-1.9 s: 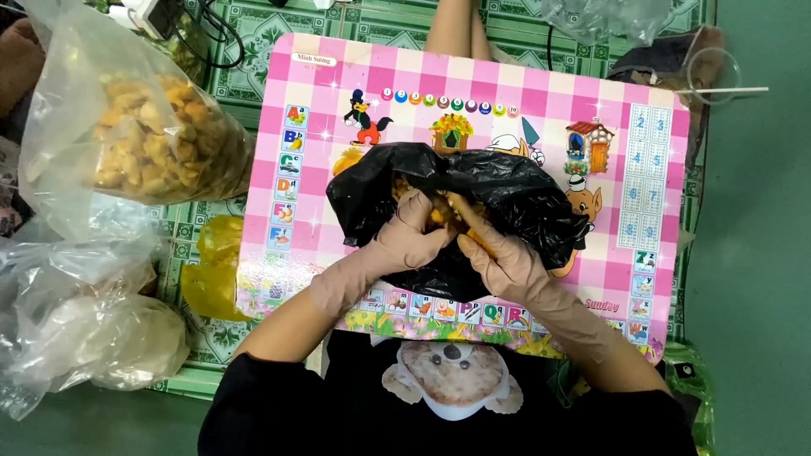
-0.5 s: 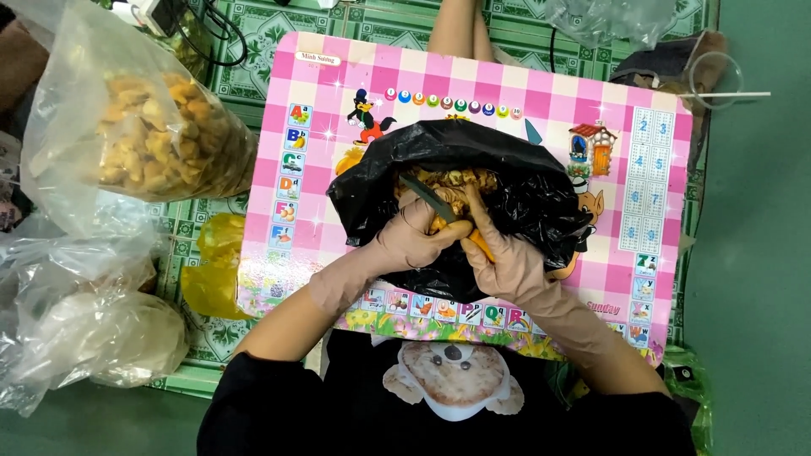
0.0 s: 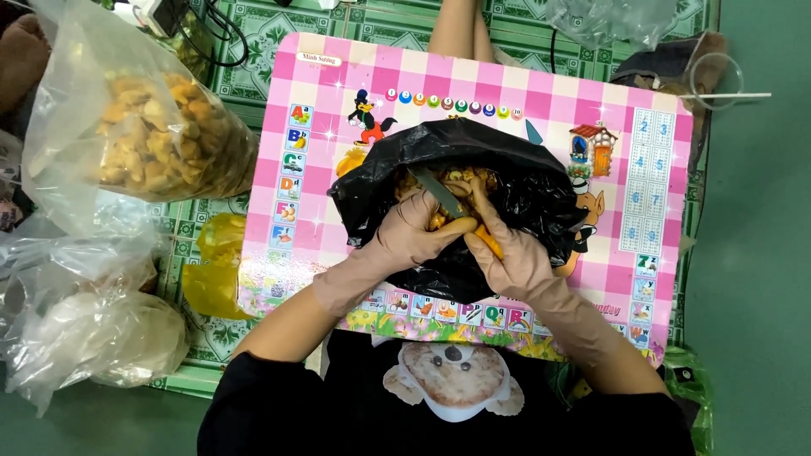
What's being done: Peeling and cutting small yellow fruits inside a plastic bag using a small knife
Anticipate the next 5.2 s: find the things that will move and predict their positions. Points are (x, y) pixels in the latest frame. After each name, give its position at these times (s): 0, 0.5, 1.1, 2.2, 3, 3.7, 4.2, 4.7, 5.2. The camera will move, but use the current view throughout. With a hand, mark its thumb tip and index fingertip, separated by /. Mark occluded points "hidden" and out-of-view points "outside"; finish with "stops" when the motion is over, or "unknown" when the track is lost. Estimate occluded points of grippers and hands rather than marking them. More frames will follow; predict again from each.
small knife with orange handle: (464, 215) (469, 210) (455, 217) (465, 199) (457, 222) (476, 215) (462, 215) (461, 213) (489, 250)
knobbly yellow ginger-like piece: (444, 214) (441, 206) (438, 213) (441, 201) (446, 217) (446, 209) (450, 218) (453, 216) (460, 207)
left hand: (466, 229)/(465, 199) (468, 226)/(460, 185) (465, 227)/(464, 213) (457, 228)/(446, 177) (453, 239)/(474, 195) (461, 240)/(447, 178) (469, 239)/(467, 221) (471, 239)/(446, 166) (469, 224)/(475, 181)
right hand: (473, 239)/(481, 189) (477, 236)/(471, 195) (468, 243)/(479, 186) (476, 239)/(471, 201) (481, 257)/(480, 201) (481, 234)/(484, 178) (474, 244)/(478, 189) (480, 236)/(468, 188) (487, 236)/(477, 194)

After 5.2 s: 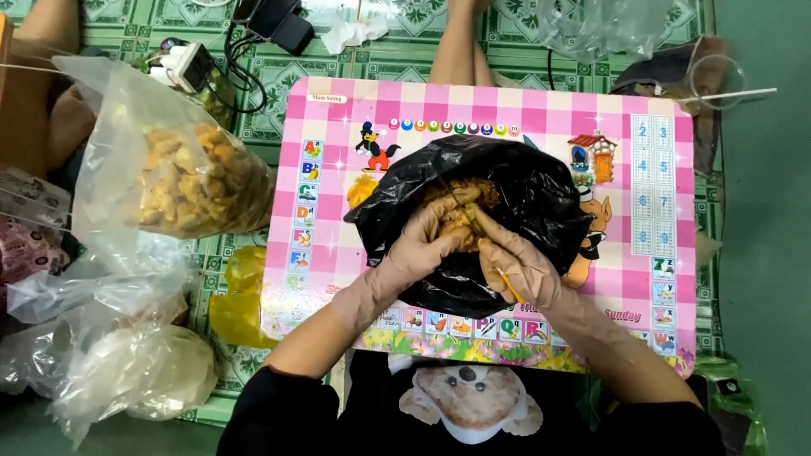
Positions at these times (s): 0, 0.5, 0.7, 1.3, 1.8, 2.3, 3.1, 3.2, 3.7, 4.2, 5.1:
small knife with orange handle: (492, 262) (502, 263) (497, 265) (478, 242) (479, 242) (466, 237) (464, 234) (477, 236) (462, 235) stops
left hand: (468, 238)/(471, 197) (470, 258)/(472, 208) (448, 271)/(485, 226) (475, 252)/(481, 211) (434, 251)/(451, 241) (465, 252)/(473, 213) (465, 246)/(435, 245) (464, 240)/(466, 228) (441, 250)/(458, 218) (467, 244)/(440, 242) (456, 240)/(460, 221)
right hand: (488, 249)/(475, 209) (507, 255)/(483, 217) (498, 262)/(470, 230) (499, 234)/(477, 216) (491, 270)/(494, 222) (478, 269)/(479, 214) (476, 259)/(479, 209) (484, 261)/(490, 212) (468, 254)/(469, 200) (479, 252)/(490, 202) (469, 257)/(470, 215)

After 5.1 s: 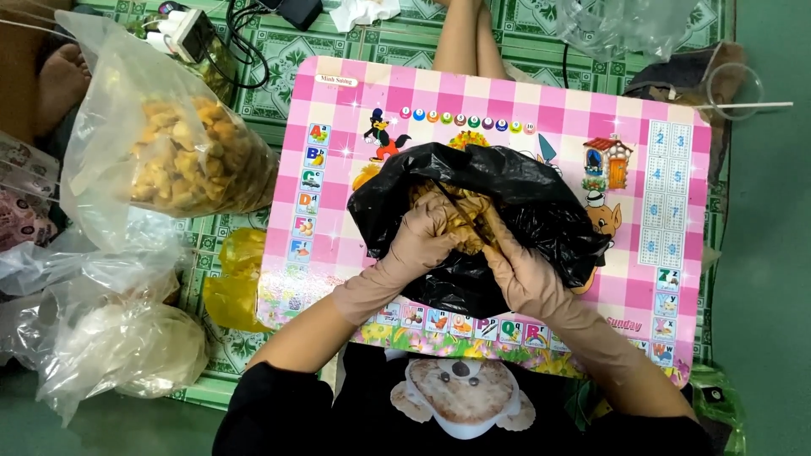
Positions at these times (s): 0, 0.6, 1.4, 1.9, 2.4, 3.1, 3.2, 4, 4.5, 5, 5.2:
small knife with orange handle: (473, 228) (483, 230) (490, 236) (491, 229) (461, 217) (464, 260) (475, 225) (539, 217) (528, 246) (561, 253) (557, 219)
knobbly yellow ginger-like piece: (460, 223) (451, 214) (445, 212) hidden hidden hidden hidden hidden hidden hidden hidden
black plastic bag: (476, 227) (476, 227) (476, 227) (485, 200) (462, 182) (469, 188) (456, 214) (488, 181) (484, 191) (476, 195) (489, 196)
left hand: (464, 234)/(470, 215) (463, 234)/(459, 209) (463, 237)/(457, 212) (448, 158)/(447, 157) (416, 104)/(411, 100) (433, 272)/(430, 244) (417, 323)/(417, 275) (459, 209)/(457, 212) (495, 244)/(482, 241) (472, 221)/(462, 165) (484, 204)/(490, 160)
right hand: (478, 253)/(481, 209) (492, 262)/(496, 202) (482, 242)/(479, 205) (497, 194)/(483, 234) (443, 173)/(452, 204) (468, 241)/(453, 255) (452, 214)/(463, 232) (539, 193)/(546, 207) (527, 228)/(525, 249) (556, 207)/(565, 231) (568, 190)/(544, 207)

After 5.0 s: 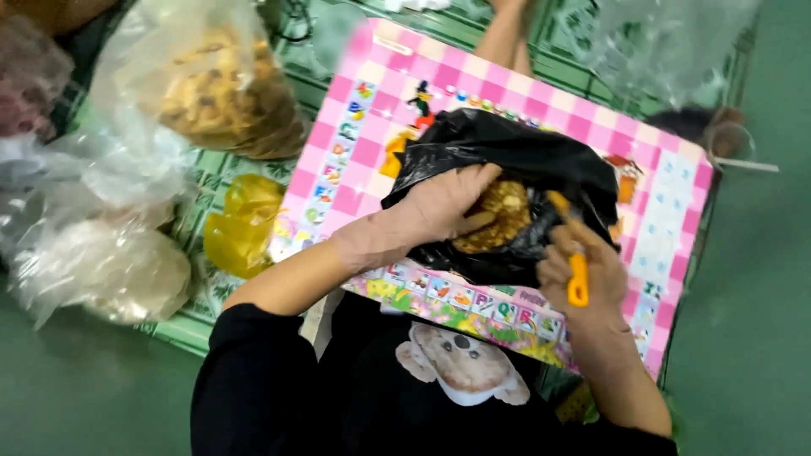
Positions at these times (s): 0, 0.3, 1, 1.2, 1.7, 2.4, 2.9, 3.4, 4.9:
small knife with orange handle: (573, 260) (573, 232) (524, 227) (526, 230) (512, 229) (527, 228) (516, 233) (515, 230) (496, 221)
left hand: (494, 218)/(500, 165) (513, 203)/(525, 167) (487, 222)/(499, 200) (492, 224)/(507, 212) (495, 247)/(529, 218) (508, 233)/(519, 211) (514, 238)/(522, 210) (514, 239)/(515, 203) (512, 227)/(511, 211)
right hand: (577, 219)/(582, 241) (588, 208)/(564, 218) (522, 241)/(524, 204) (526, 243)/(534, 194) (521, 250)/(519, 213) (534, 243)/(522, 209) (519, 238)/(507, 225) (518, 247)/(512, 222) (512, 248)/(513, 229)

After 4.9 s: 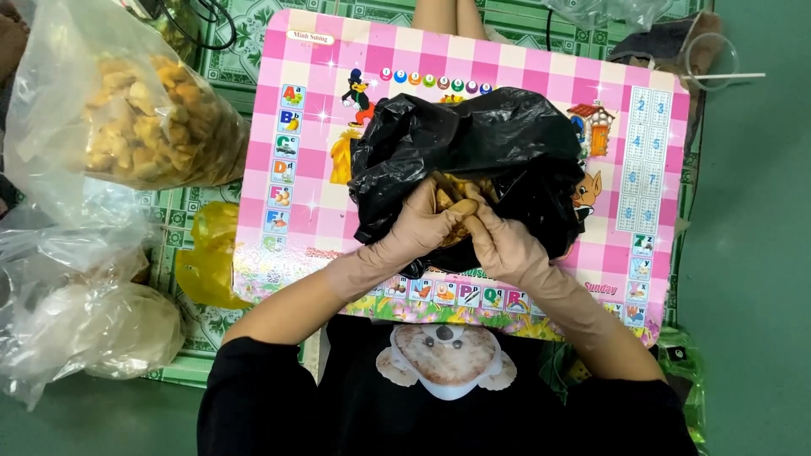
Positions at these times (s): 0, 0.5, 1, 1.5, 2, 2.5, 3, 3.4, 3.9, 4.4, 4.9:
small knife with orange handle: (456, 201) (471, 200) (458, 199) (472, 206) (471, 205) (459, 207) (482, 205) (488, 203) (485, 203) (489, 203) (492, 200)
left hand: (469, 209)/(466, 190) (462, 236)/(469, 181) (463, 214)/(469, 193) (467, 223)/(468, 193) (468, 215)/(469, 196) (457, 222)/(460, 200) (472, 206)/(478, 182) (466, 230)/(467, 181) (463, 224)/(465, 174) (470, 225)/(460, 176) (478, 216)/(477, 180)
right hand: (480, 227)/(476, 205) (482, 228)/(477, 204) (479, 224)/(475, 204) (482, 219)/(481, 192) (479, 234)/(479, 197) (478, 226)/(470, 192) (487, 224)/(488, 190) (481, 221)/(484, 183) (488, 211)/(477, 203) (483, 216)/(478, 190) (489, 222)/(490, 198)

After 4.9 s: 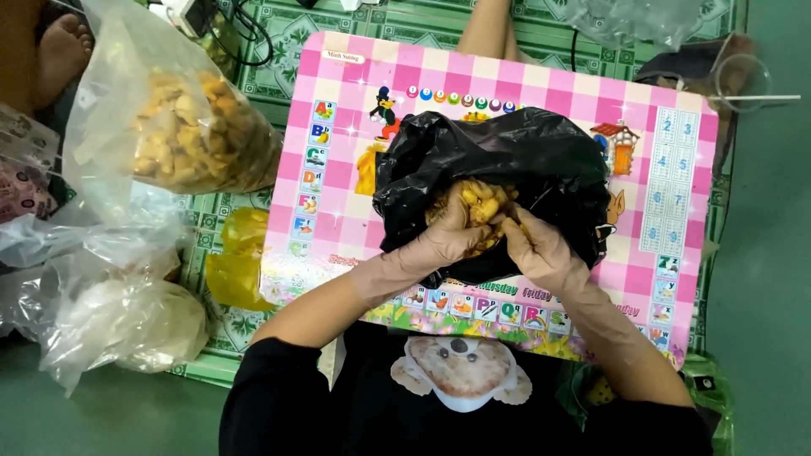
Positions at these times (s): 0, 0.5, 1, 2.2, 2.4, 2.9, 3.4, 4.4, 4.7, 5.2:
small knife with orange handle: (508, 213) (511, 216) (499, 217) (498, 217) (496, 219) (507, 216) (495, 219) (497, 210) (501, 208) (487, 214)
left hand: (494, 228)/(494, 193) (483, 241)/(491, 199) (492, 231)/(497, 212) (481, 230)/(482, 189) (482, 232)/(485, 193) (483, 233)/(487, 197) (465, 212)/(493, 191) (473, 227)/(503, 191) stops
right hand: (505, 234)/(506, 210) (512, 229)/(511, 214) (505, 251)/(507, 212) (513, 217)/(497, 198) (505, 235)/(495, 201) (516, 224)/(502, 213) (503, 240)/(502, 204) (505, 215)/(491, 213) (512, 207)/(493, 198) (504, 228)/(495, 195)

